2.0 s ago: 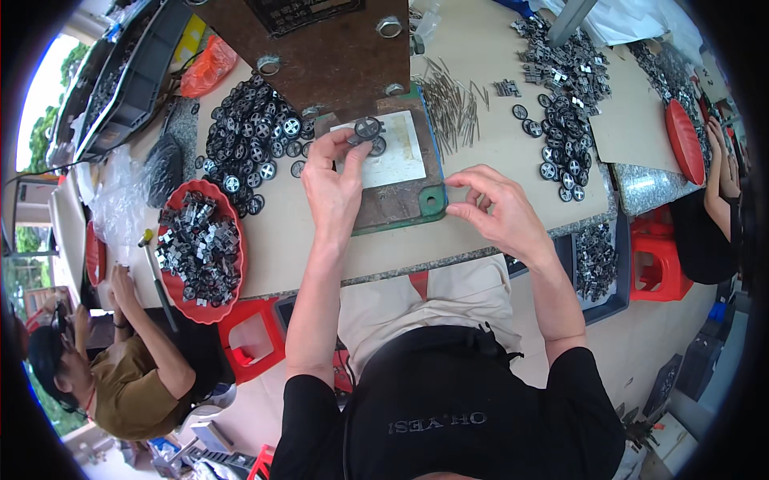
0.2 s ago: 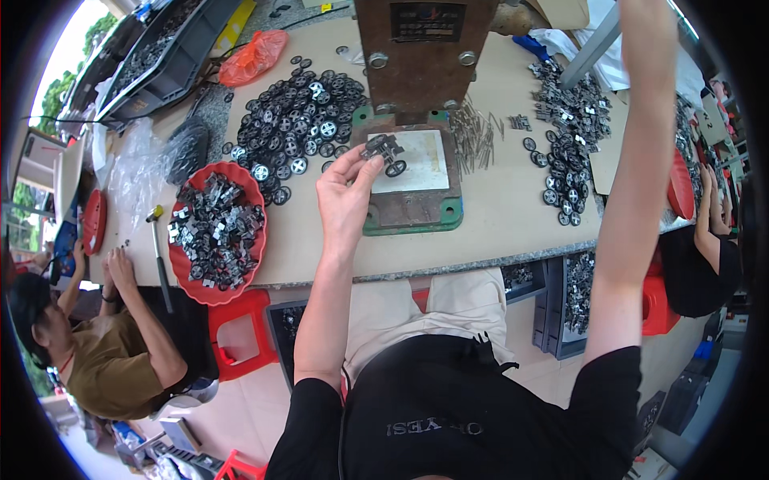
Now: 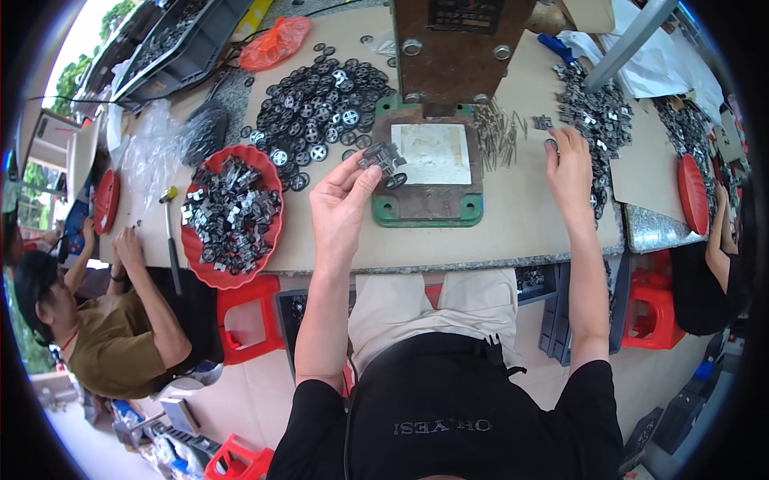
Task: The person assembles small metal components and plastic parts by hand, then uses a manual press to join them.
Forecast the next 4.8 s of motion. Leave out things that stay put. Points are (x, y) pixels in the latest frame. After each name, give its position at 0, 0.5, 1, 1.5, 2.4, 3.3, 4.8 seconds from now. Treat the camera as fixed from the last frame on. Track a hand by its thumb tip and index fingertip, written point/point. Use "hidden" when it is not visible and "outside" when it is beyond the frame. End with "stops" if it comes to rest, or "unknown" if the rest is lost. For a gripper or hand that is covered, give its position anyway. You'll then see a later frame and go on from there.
black spoked toy wheel: (348, 155) (348, 155) (339, 161) (411, 240) (461, 241) (461, 246) (468, 238)
thin metal axle: hidden hidden hidden hidden (476, 223) (471, 241) (483, 234)
small gray gearbox: (542, 122) (542, 122) (542, 122) (542, 122) (542, 122) (542, 122) (512, 216)
black spoked toy wheel: (550, 145) (540, 147) (536, 156) stops
left hand: (374, 169)/(368, 147) (272, 173)/(264, 160) (339, 163)/(334, 155) (398, 245)/(408, 220) (448, 243)/(458, 223) (457, 254)/(461, 229) (465, 247)/(465, 222)
right hand: (551, 142)/(554, 129) (544, 164)/(545, 152) (539, 156)/(538, 148) (527, 132)/(526, 132) (481, 227)/(472, 217) (477, 247)/(479, 238) (507, 231)/(506, 214)

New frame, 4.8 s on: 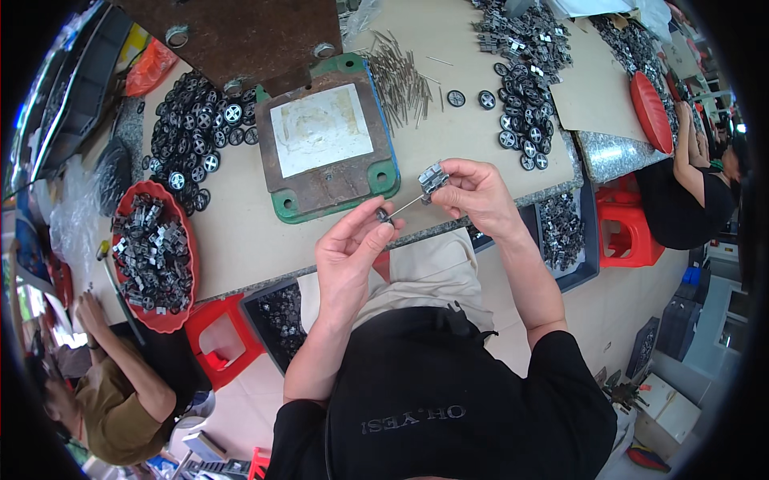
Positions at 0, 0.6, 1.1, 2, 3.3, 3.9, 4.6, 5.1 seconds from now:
black spoked toy wheel: (384, 217) (382, 218) (383, 222) (389, 222) (382, 219) (384, 223) (386, 227) (392, 239)
small gray gearbox: (433, 180) (429, 181) (428, 186) (403, 211) (398, 210) (398, 211) (398, 213) (396, 232)
black spoked toy wheel: (455, 98) (455, 98) (455, 98) (455, 98) (433, 184) (423, 200) (418, 201) (415, 224)
right hand: (434, 194)/(429, 174) (428, 195)/(422, 177) (428, 201)/(421, 183) (404, 228)/(403, 211) (442, 197)/(422, 173) (434, 215)/(413, 186) (425, 211)/(407, 194) (415, 226)/(403, 206)

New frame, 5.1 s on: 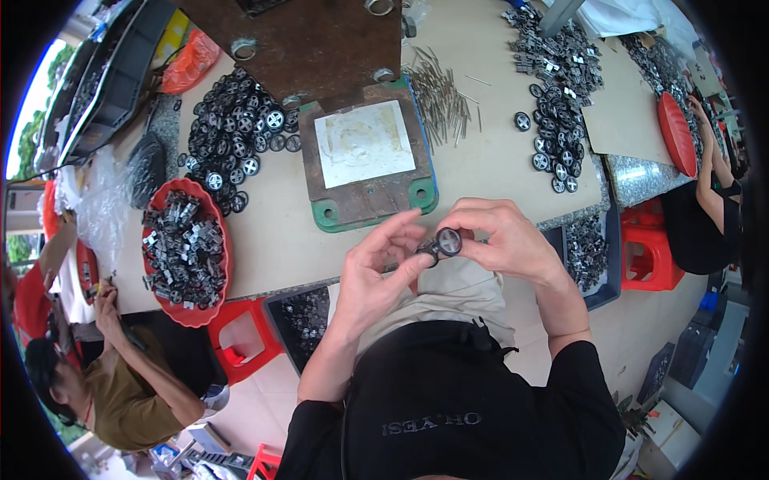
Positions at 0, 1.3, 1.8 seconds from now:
black spoked toy wheel: (425, 254) (358, 140) (364, 135)
small gray gearbox: (431, 248) (345, 132) (353, 130)
black spoked toy wheel: (448, 241) (346, 124) (358, 122)
left hand: (422, 254)/(418, 221) (349, 138)/(342, 129) (362, 132)/(352, 122)

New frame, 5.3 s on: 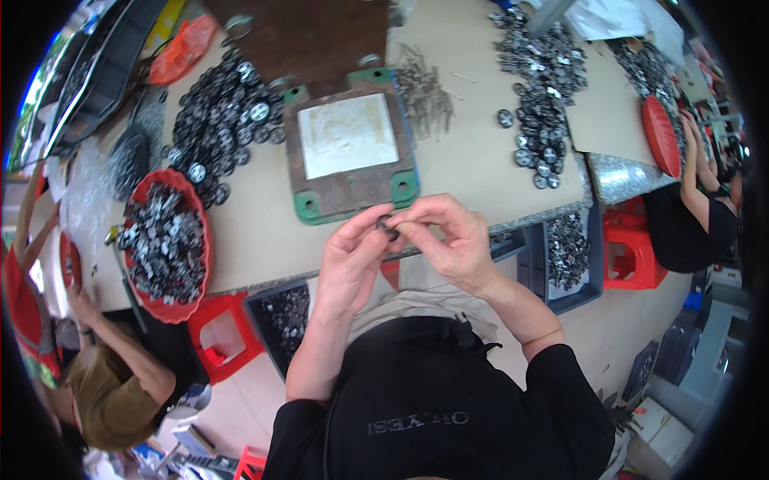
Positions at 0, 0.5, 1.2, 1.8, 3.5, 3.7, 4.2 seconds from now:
black spoked toy wheel: (388, 227) (396, 233) (400, 231) stops
thin metal axle: (399, 224) (410, 227) (418, 222) stops
small gray gearbox: hidden hidden (480, 104) (449, 183) (448, 203) stops
small gray gearbox: hidden hidden (472, 108) (492, 110) stops
right hand: (410, 229)/(409, 209) (533, 83)/(530, 70) (477, 124)/(475, 99) (464, 186)/(452, 170) (444, 216)/(449, 184) (442, 217)/(448, 186) (438, 221)/(451, 190)

